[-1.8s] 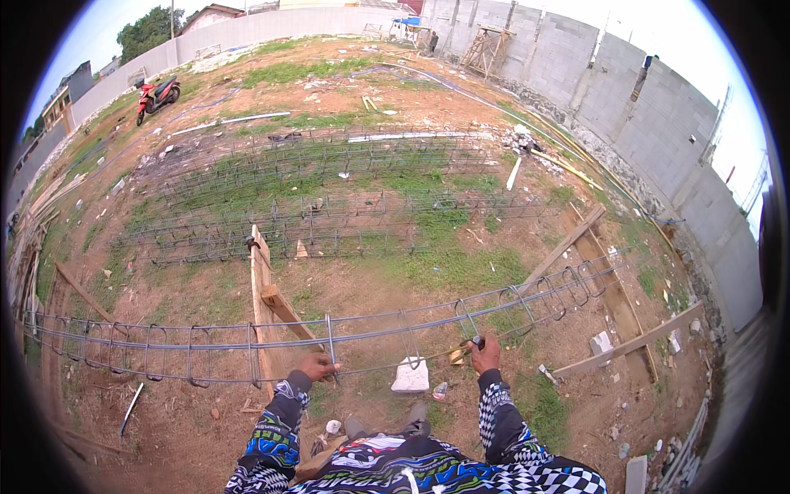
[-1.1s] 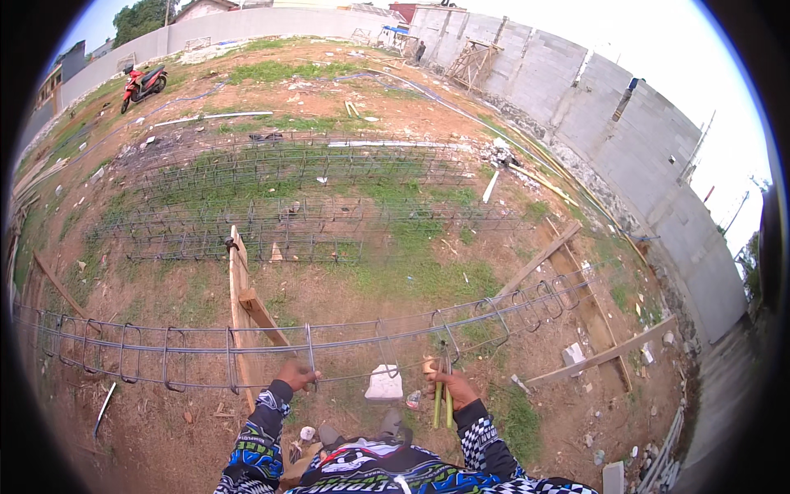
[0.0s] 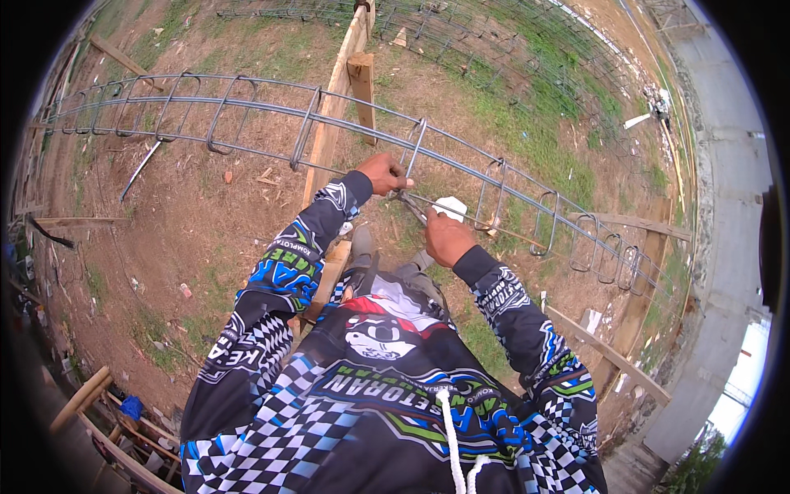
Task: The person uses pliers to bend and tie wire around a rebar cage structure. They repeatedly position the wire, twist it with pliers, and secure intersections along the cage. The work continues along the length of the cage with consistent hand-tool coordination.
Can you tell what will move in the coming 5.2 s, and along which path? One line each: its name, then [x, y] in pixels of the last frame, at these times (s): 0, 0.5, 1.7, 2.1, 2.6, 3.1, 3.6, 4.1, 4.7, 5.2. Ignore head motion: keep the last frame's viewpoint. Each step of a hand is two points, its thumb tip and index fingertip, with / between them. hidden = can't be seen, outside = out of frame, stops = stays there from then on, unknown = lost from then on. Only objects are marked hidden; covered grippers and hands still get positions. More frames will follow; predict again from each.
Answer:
pliers with yellow-green handles: [420, 215] [416, 216] [408, 238] [427, 226] [420, 228] [425, 217] [422, 231] [418, 236] [417, 226] [418, 229]
right hand: [432, 238]/[432, 215] [419, 233]/[428, 218] [411, 253]/[421, 237] [434, 257]/[454, 232] [427, 257]/[436, 254] [435, 231]/[441, 243] [427, 266]/[445, 248] [421, 263]/[430, 253] [426, 263]/[441, 244] [423, 267]/[443, 239]

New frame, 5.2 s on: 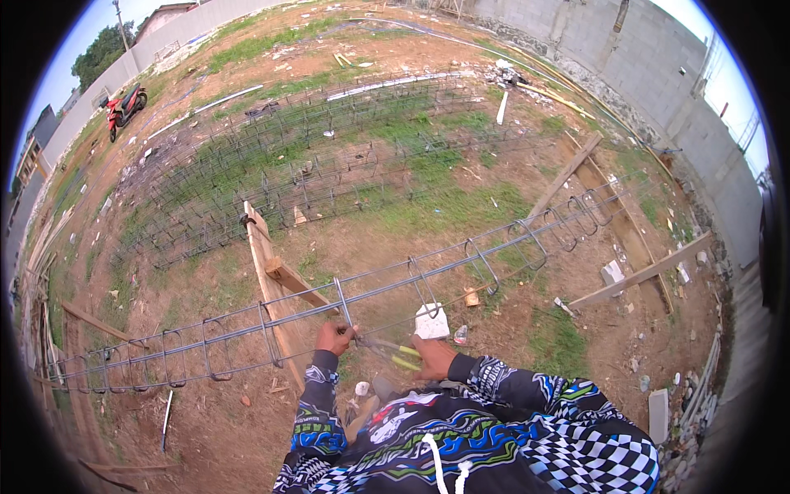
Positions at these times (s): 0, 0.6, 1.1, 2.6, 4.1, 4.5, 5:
pliers with yellow-green handles: [390, 352] [392, 352] [382, 354] [381, 362] [482, 292] [464, 306] [464, 292]
left hand: [356, 328]/[351, 333] [354, 328]/[349, 333] [351, 329]/[345, 336] [344, 354]/[346, 364] [396, 373]/[401, 382] [400, 373]/[404, 383] [400, 365]/[400, 371]
right hand: [415, 374]/[413, 345] [410, 375]/[407, 345] [403, 376]/[406, 351] [399, 379]/[383, 371] [470, 302]/[469, 275] [464, 314]/[460, 295] [464, 313]/[459, 295]

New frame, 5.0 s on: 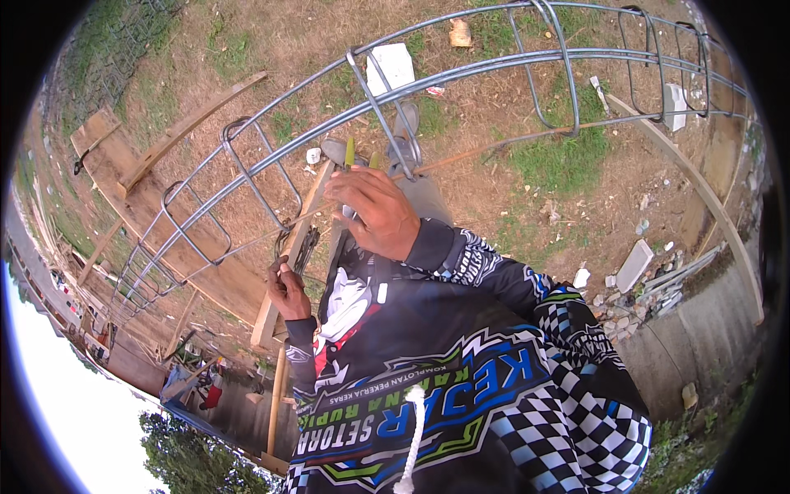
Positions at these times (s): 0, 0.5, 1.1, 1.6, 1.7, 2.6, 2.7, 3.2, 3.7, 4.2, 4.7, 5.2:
short piece of thin tie wire: [279, 261] [269, 259] [283, 251] [281, 269] [285, 276] [315, 290] [324, 291] [308, 290] [266, 248] [301, 246] [316, 244] [293, 252]
left hand: [282, 264]/[289, 260] [258, 285]/[262, 269] [257, 284]/[248, 249] [233, 301]/[252, 273] [236, 305]/[256, 277] [296, 306]/[304, 300] [315, 308]/[319, 300] [304, 307]/[309, 305] [246, 254]/[250, 254] [278, 259]/[278, 253] [299, 283]/[291, 267] [293, 271]/[281, 271]
right hand: [349, 217]/[334, 194] [296, 292]/[285, 268] [292, 251]/[296, 244] [293, 274]/[299, 272] [296, 282]/[301, 280] [328, 294]/[333, 287] [333, 293]/[337, 285] [314, 293]/[318, 283] [279, 252]/[285, 245] [318, 245]/[320, 239] [333, 235]/[333, 228] [306, 247]/[309, 239]

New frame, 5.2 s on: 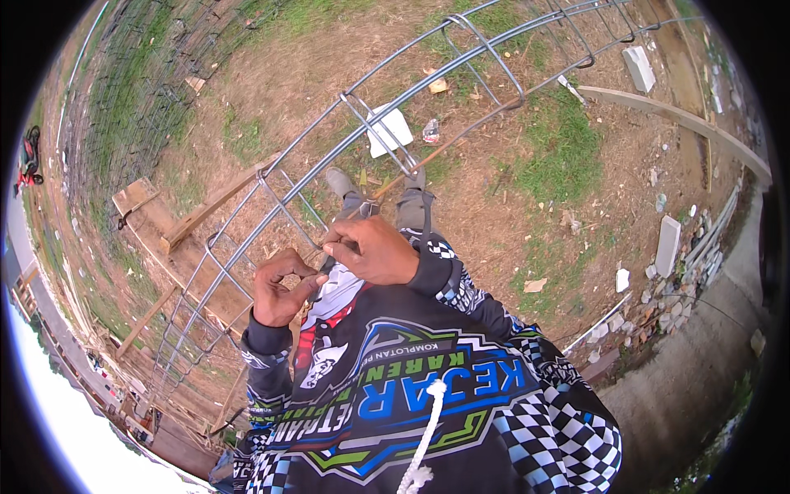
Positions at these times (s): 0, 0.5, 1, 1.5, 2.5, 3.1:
short piece of thin tie wire: [321, 259] [264, 264] [222, 261] [216, 257] [208, 225] [233, 225]
left hand: [323, 279]/[312, 280] [238, 268]/[239, 265] [224, 256]/[220, 262] [208, 249]/[211, 249] [223, 229]/[225, 224] [227, 242]/[225, 225]
right hand: [330, 249]/[333, 246] [296, 259]/[292, 251] [223, 256]/[219, 263] [221, 266]/[220, 269] [189, 227]/[178, 222] [237, 216]/[238, 207]

